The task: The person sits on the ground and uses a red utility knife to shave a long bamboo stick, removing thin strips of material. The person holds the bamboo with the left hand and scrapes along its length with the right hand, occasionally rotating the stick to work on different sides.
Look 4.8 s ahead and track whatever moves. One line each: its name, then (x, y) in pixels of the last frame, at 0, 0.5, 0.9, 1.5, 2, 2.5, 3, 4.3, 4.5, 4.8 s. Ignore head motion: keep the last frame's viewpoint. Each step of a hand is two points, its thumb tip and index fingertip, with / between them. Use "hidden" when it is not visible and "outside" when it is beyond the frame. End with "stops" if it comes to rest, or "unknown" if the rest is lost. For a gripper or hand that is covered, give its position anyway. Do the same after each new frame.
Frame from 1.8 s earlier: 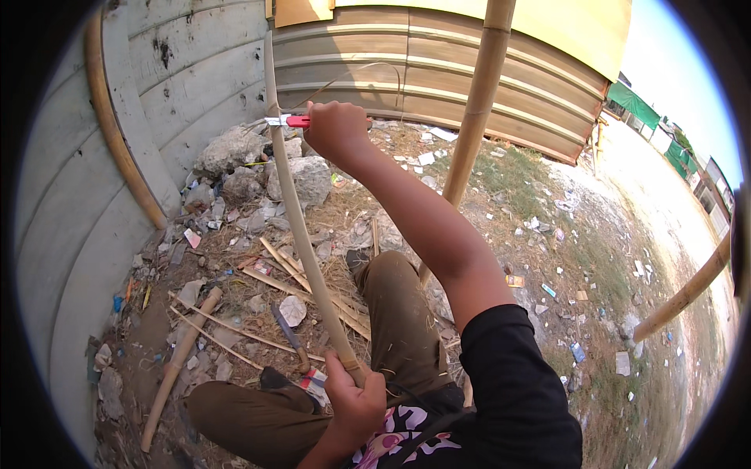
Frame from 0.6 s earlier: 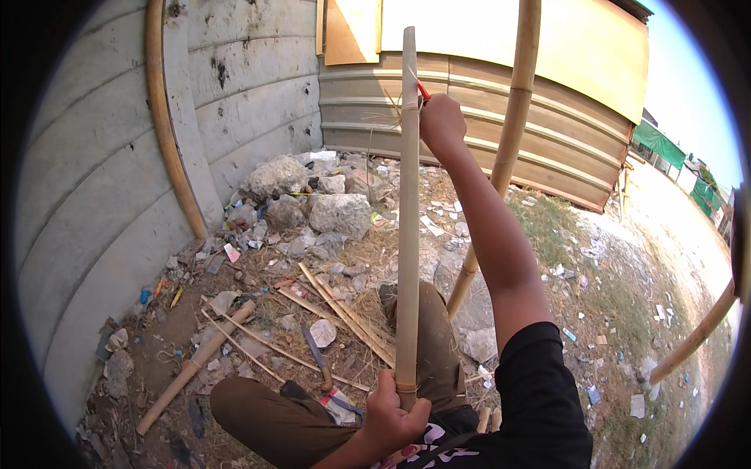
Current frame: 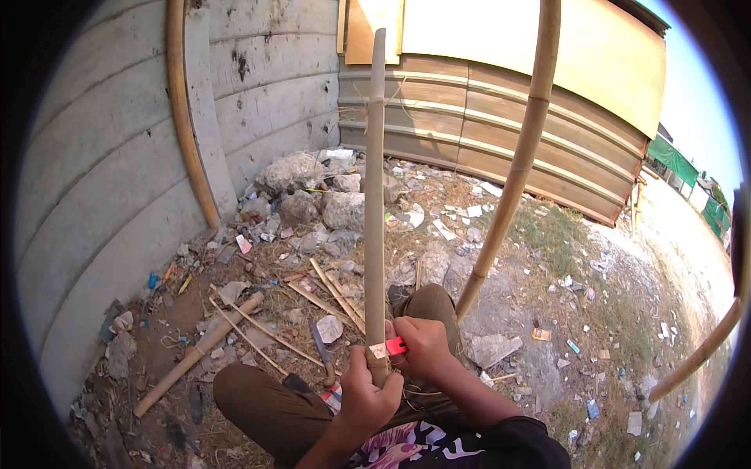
long split bamboo stick: (374, 209) (383, 202) (365, 198) (347, 207) (357, 216) (367, 220) (333, 239) (331, 315) (334, 316) (319, 319)
red utility knife: (399, 345) (405, 342) (393, 235) (362, 162) (373, 174) (382, 144) (425, 258) (352, 292) (367, 284) (360, 296)
left hand: (394, 372)/(381, 358) (403, 378)/(384, 364) (405, 384)/(385, 370) (386, 373)/(371, 361) (393, 372)/(381, 361) (392, 367)/(380, 358) (352, 375)/(342, 366) (329, 337)/(337, 356) (332, 340)/(340, 358) (318, 341)/(327, 356)
right hand: (387, 332)/(404, 338) (392, 312)/(405, 324) (394, 206)/(402, 223) (355, 160)/(367, 173) (374, 160)/(379, 176) (377, 158)/(383, 165) (415, 236)/(404, 234) (340, 281)/(347, 305) (351, 274)/(354, 294) (344, 288)/(343, 298)

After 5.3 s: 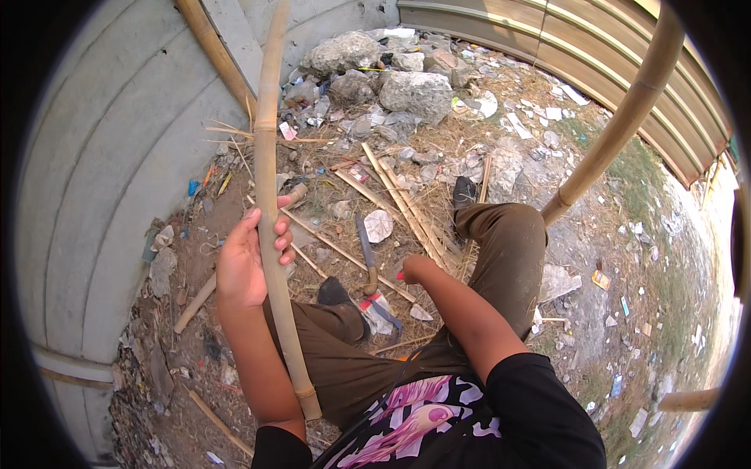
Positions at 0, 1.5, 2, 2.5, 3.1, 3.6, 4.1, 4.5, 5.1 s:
long split bamboo stick: (268, 211) (305, 226) (303, 237) (336, 214) (319, 223) (325, 218) (350, 226) (364, 221) (385, 206)
red utility knife: (402, 276) (417, 286) stops
machete: (366, 252) (403, 140) (376, 208) (354, 113) (294, 247) (298, 184) (327, 146) (372, 107) (475, 105)
left hand: (255, 208)/(286, 200) (305, 229)/(314, 229) (306, 248)/(322, 259) (332, 256)/(349, 278) (322, 260)/(339, 280) (329, 262)/(348, 281) (343, 258)/(358, 278) (361, 262)/(374, 283) (366, 266)/(399, 268)
right hand: (410, 278)/(408, 272) (427, 194)/(436, 176) (375, 211)/(385, 209) (383, 171)/(391, 171) (368, 205)/(375, 202) (371, 209)/(379, 207) (380, 184)/(388, 182) (404, 168)/(413, 163) (471, 149)/(475, 160)

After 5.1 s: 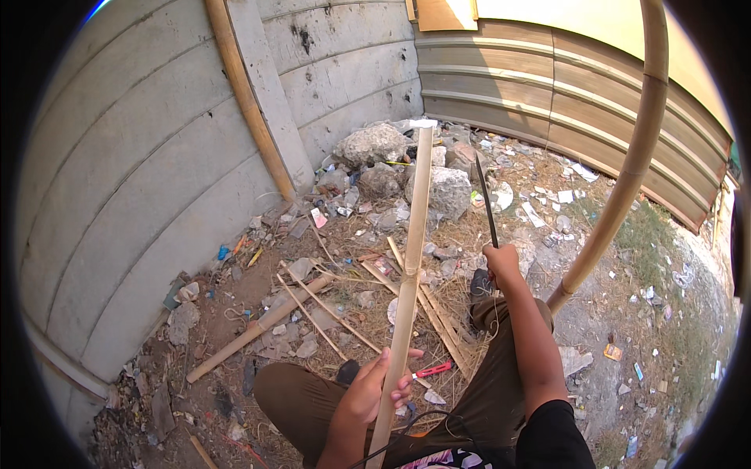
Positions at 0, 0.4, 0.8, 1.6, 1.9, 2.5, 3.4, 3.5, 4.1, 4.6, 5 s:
long split bamboo stick: (407, 303) (377, 316) (365, 321) (365, 315) (370, 315) (381, 307) (391, 308) (386, 302) (408, 299) (415, 301) (391, 311)
machete: (488, 211) (467, 274) (457, 249) (354, 292) (355, 296) (368, 303) (378, 270) (367, 332) (401, 239) (444, 217) (377, 313)
left hand: (388, 351)/(416, 354) (373, 337)/(381, 322) (365, 332)/(369, 339) (368, 336)/(371, 342) (367, 341)/(374, 350) (377, 346)/(384, 347) (386, 350)/(391, 355) (382, 349)/(387, 354) (395, 352)/(401, 357) (399, 352)/(407, 359) (393, 352)/(393, 348)
right hand: (485, 247)/(489, 257) (464, 282)/(471, 282) (447, 284)/(457, 292) (403, 297)/(414, 303) (406, 297)/(411, 295) (416, 290)/(423, 292) (421, 294)/(425, 291) (416, 303)/(421, 300) (435, 273)/(443, 273) (446, 258)/(449, 266) (425, 294)/(434, 298)

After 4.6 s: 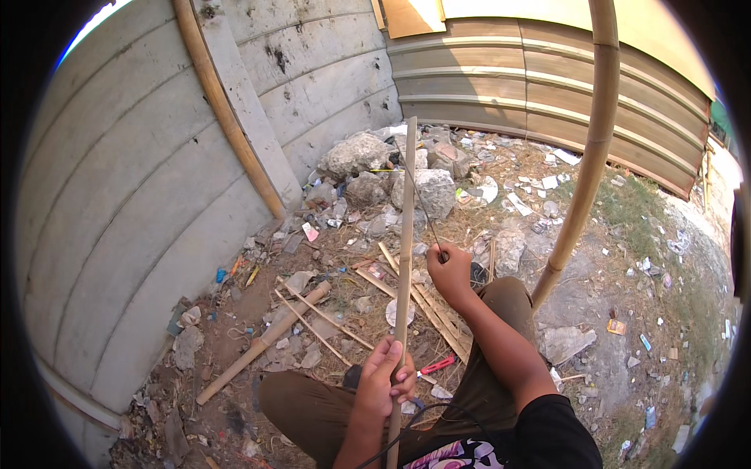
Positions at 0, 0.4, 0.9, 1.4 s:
long split bamboo stick: (404, 293) (383, 305) (380, 304) (391, 303)
machete: (425, 213) (371, 311) (367, 314) (422, 221)
left hand: (394, 343)/(402, 349) (388, 344)/(388, 341) (391, 344)/(389, 340) (400, 348)/(401, 343)
right hand: (432, 251)/(436, 260) (415, 288)/(424, 291) (412, 287)/(422, 291) (434, 252)/(440, 257)

